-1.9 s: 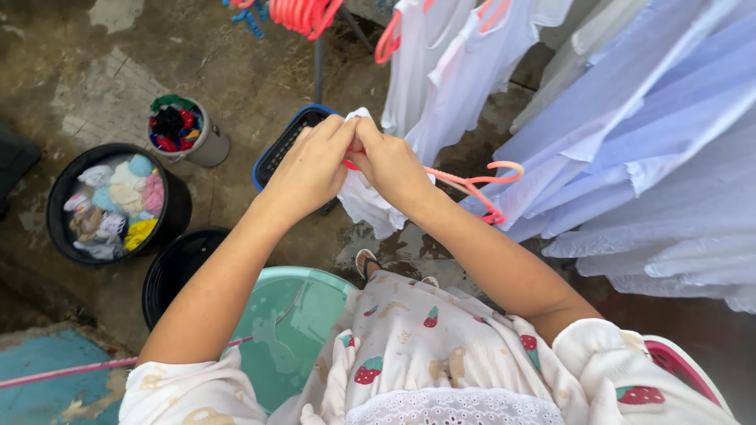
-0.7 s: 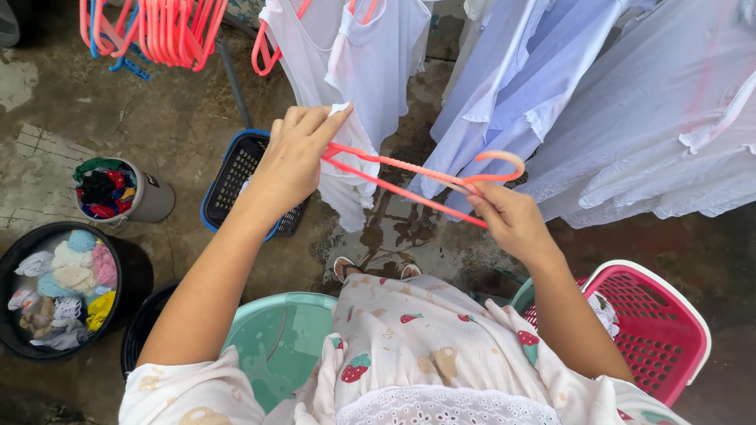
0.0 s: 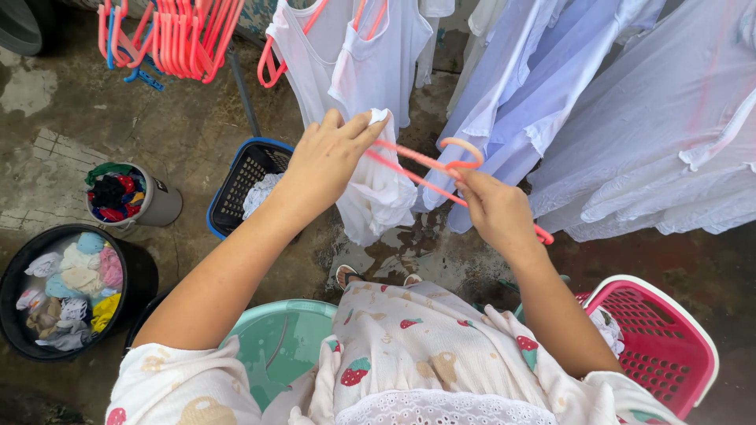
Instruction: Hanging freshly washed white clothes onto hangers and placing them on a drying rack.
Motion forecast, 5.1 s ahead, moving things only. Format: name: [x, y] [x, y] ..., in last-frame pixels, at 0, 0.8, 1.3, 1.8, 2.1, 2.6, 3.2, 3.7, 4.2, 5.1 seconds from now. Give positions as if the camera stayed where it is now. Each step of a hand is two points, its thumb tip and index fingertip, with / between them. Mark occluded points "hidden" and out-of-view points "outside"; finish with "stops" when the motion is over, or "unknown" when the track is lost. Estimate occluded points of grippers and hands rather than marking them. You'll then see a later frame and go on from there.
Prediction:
coral plastic hanger: [435, 177] [411, 156] [333, 146] [279, 206] [300, 184] [265, 183] [169, 234] outside [190, 242] [210, 203]
small white T-shirt: [373, 191] [359, 180] [298, 196] [288, 235] [305, 222] [300, 206] [207, 246] [67, 238] [209, 251] [214, 255]
left hand: [343, 154]/[382, 113] [364, 144]/[352, 136] [264, 148]/[251, 139] [205, 215]/[208, 204] [242, 194]/[246, 180] [218, 191]/[208, 182] [134, 299]/[120, 277] outside [151, 322]/[154, 317] [161, 280]/[168, 263]
right hand: [457, 190]/[450, 174] [445, 169]/[460, 151] [355, 201]/[357, 196] [407, 203]/[385, 178] [405, 182]/[381, 147] [371, 176]/[366, 158] [236, 174]/[230, 175] [79, 101]/[36, 113] [243, 170]/[242, 173] [272, 143]/[237, 118]

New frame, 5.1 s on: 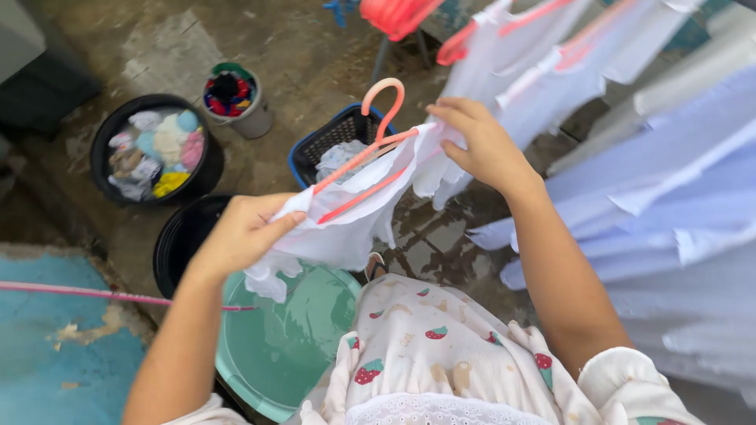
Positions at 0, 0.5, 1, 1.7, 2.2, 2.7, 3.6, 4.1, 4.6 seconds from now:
coral plastic hanger: [369, 172] [590, 136] [754, 63] outside outside outside hidden hidden hidden
small white T-shirt: [348, 218] [554, 171] [699, 112] outside outside outside hidden hidden hidden
left hand: [300, 219]/[307, 205] [533, 186]/[536, 170] [703, 118]/[689, 116] outside outside outside outside outside outside
right hand: [445, 145]/[431, 110] [592, 196]/[619, 170] outside outside outside outside outside outside outside

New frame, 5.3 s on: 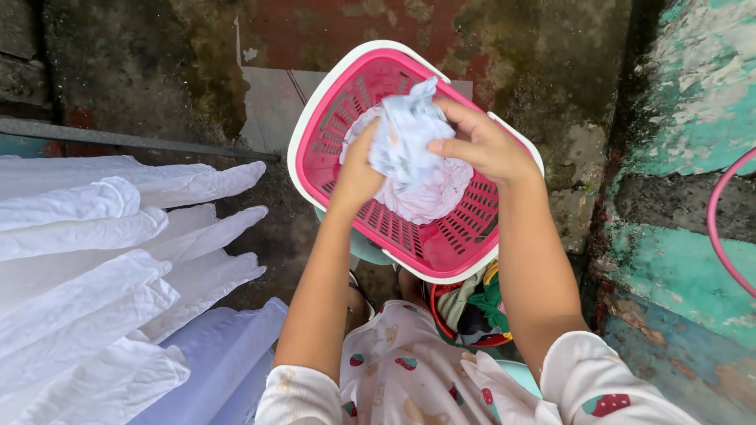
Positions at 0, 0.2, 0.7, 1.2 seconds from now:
crumpled pale blue garment: [408, 136] [341, 140] [291, 192] [289, 197]
left hand: [398, 149]/[396, 114] [335, 150]/[324, 120] [271, 197]/[263, 176] [268, 204]/[262, 187]
right hand: [435, 148]/[419, 110] [413, 129]/[412, 118] [395, 168]/[400, 154] [416, 141]/[414, 135]

